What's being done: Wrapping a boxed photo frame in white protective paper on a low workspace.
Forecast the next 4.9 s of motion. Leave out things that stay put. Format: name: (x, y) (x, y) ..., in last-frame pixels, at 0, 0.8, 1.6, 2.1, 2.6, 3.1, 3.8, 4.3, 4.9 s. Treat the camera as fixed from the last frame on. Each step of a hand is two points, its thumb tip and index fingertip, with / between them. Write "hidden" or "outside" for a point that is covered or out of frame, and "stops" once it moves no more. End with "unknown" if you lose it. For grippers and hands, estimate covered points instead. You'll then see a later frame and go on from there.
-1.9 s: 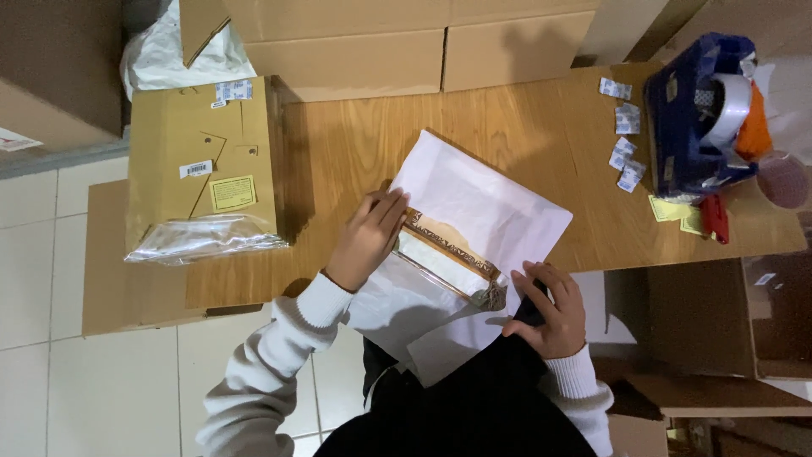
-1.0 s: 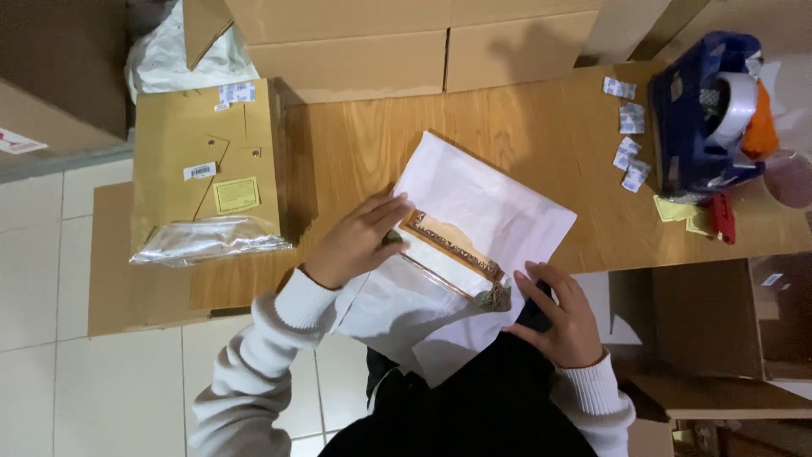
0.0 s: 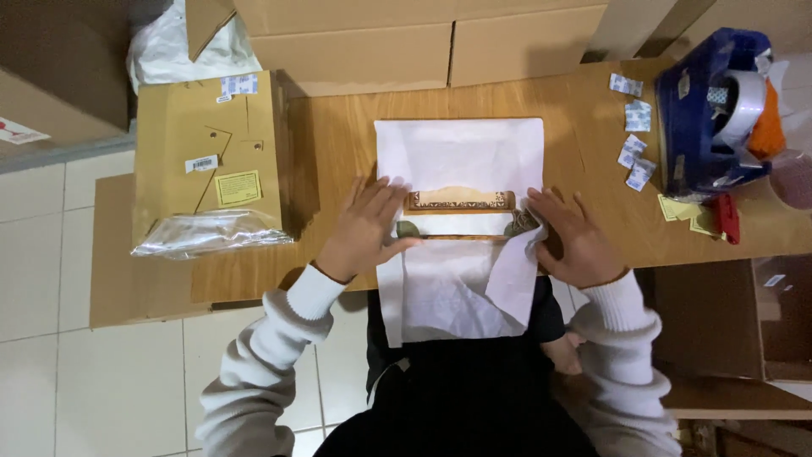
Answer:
photo frame wrapped in white paper: (459, 209) (460, 212) (460, 212) (460, 215) (461, 215) (461, 213) (462, 211) (462, 204) (463, 189)
left hand: (422, 241)/(408, 189) (377, 212)/(394, 195) (394, 225)/(389, 213) (401, 236)/(385, 227) (406, 260)/(388, 233) (388, 250)/(383, 237) (384, 284)/(399, 257) (389, 269)/(395, 253) (392, 251)/(406, 231)
right hand: (537, 243)/(530, 200) (543, 203)/(531, 187) (522, 211)/(530, 189) (519, 221)/(526, 196) (519, 261)/(530, 193) (534, 254)/(537, 216) (542, 263)/(527, 248) (545, 244)/(538, 236) (541, 237)/(547, 234)

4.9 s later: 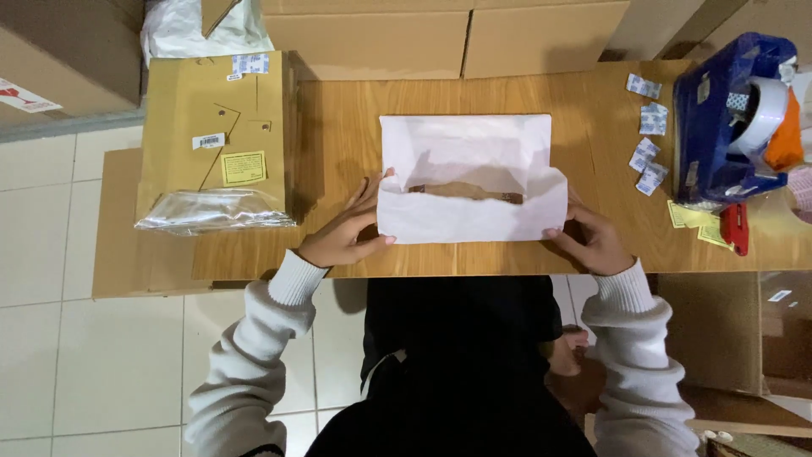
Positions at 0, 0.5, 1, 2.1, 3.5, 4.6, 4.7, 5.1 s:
left hand: (394, 238)/(409, 219) (401, 227)/(398, 202) (396, 199)/(393, 202) (396, 168)/(388, 169) (395, 159)/(388, 157) (425, 176)/(415, 149) (453, 187)/(441, 150) (476, 202)/(466, 157)
right hand: (545, 233)/(552, 231) (541, 217)/(550, 214) (542, 191)/(551, 191) (552, 147)/(561, 152) (543, 148)/(551, 152) (475, 199)/(481, 159) (476, 200)/(480, 158) (514, 195)/(526, 152)

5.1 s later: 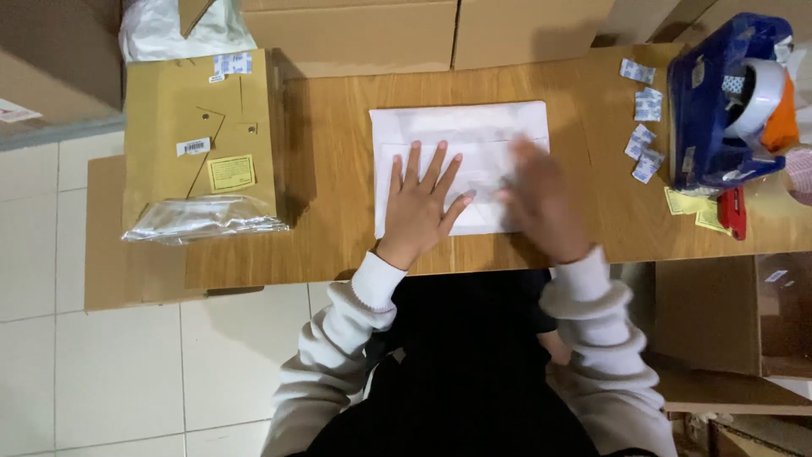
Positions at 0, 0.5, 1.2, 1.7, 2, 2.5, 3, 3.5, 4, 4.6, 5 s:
right hand: (510, 191)/(520, 146) (791, 105)/(771, 135) (789, 126)/(765, 137) (790, 155)/(794, 172) (788, 165)/(776, 139) (786, 164)/(768, 198) outside/(741, 186) outside/(746, 181) (772, 164)/(748, 178) (767, 168)/(741, 178) (749, 173)/(734, 179)

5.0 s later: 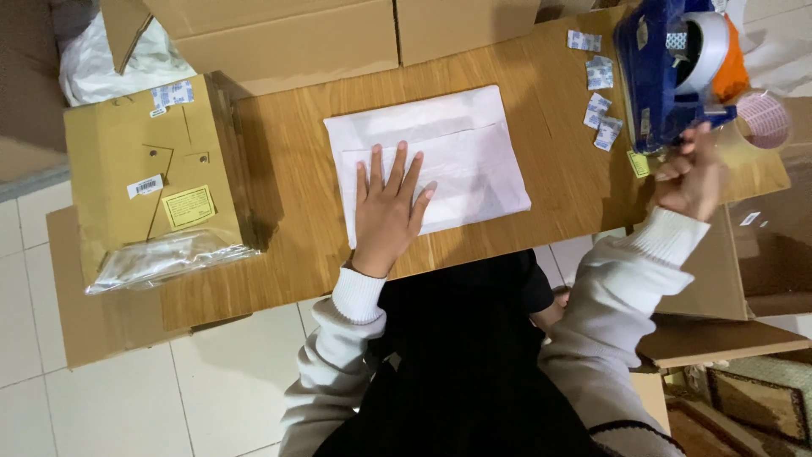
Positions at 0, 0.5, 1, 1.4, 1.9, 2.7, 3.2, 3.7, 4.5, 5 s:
photo frame wrapped in white paper: (428, 165) (428, 165) (428, 165) (428, 165) (428, 165) (428, 165) (428, 165) (428, 166) (203, 415) (292, 388)
strip of clear tape: (685, 137) (560, 121) (407, 120) (408, 126) (408, 127) (408, 130) hidden hidden hidden hidden
left hand: (431, 193)/(420, 153) (428, 192)/(416, 154) (426, 189)/(413, 150) (425, 188)/(381, 143) (427, 187)/(399, 142) (426, 186)/(409, 150) (420, 191)/(404, 149) (364, 211)/(336, 189) outside (322, 443)/(302, 441)
right hand: (704, 126)/(691, 133) (564, 121)/(563, 122) (420, 137)/(366, 79) (418, 134)/(364, 76) (418, 137)/(367, 82) (412, 133)/(426, 99) (428, 137)/(429, 80) (489, 161)/(512, 150) (270, 359)/(247, 318) (303, 337)/(289, 322)

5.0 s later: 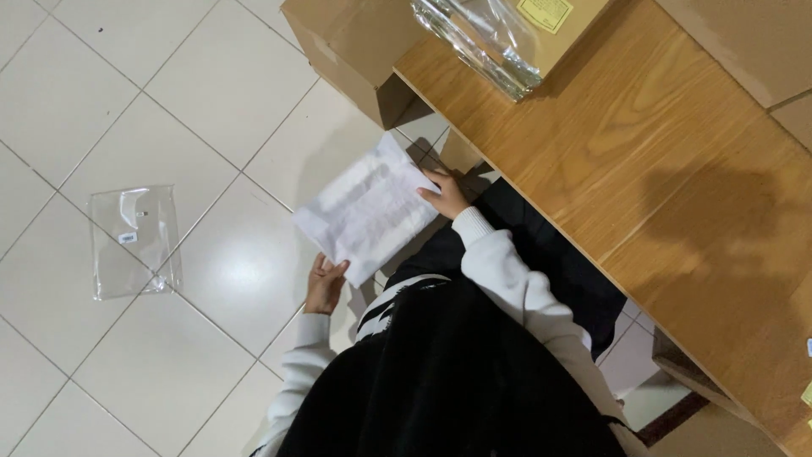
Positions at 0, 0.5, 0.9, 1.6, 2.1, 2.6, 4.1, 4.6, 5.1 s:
photo frame wrapped in white paper: (370, 208) (374, 211) (374, 209) (372, 207) (371, 202) (390, 198) stops
left hand: (348, 262)/(334, 245) (359, 248)/(346, 240) (359, 251)/(336, 243) (347, 245)/(322, 234) (387, 229)/(373, 205) (429, 193)/(419, 157) (664, 254)/(677, 229) (667, 256)/(681, 230) (656, 256)/(675, 229)
right hand: (416, 189)/(417, 169) (428, 191)/(416, 164) (430, 191)/(420, 165) (424, 197)/(422, 172) (411, 197)/(421, 170) (508, 282)/(496, 252) outside unknown

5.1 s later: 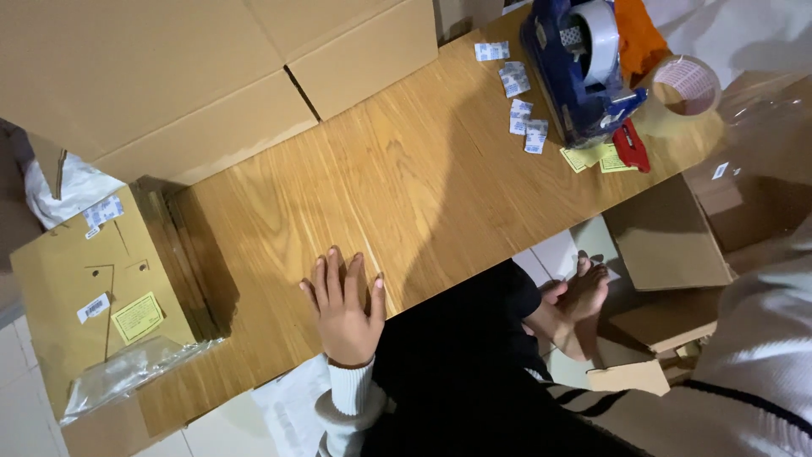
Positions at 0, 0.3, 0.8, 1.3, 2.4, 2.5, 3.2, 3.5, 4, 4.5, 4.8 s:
large white paper sheet: (706, 41) (708, 47) (466, 153) (410, 186) (382, 211) (382, 208) (376, 219) stops
gold-backed photo frame in clear plastic: (103, 302) (103, 302) (103, 302) (103, 302) (103, 302) (103, 302) (103, 302) (103, 302) (129, 313) (137, 308) (139, 306)
left hand: (379, 280)/(359, 258) (378, 283)/(360, 261) (297, 306)/(300, 287) (227, 288)/(190, 275) (318, 310)/(285, 288) (314, 303)/(277, 282) (298, 328)/(261, 310) (210, 351)/(168, 353) (186, 360)/(165, 355) (192, 360)/(176, 349) (197, 356)/(177, 348)

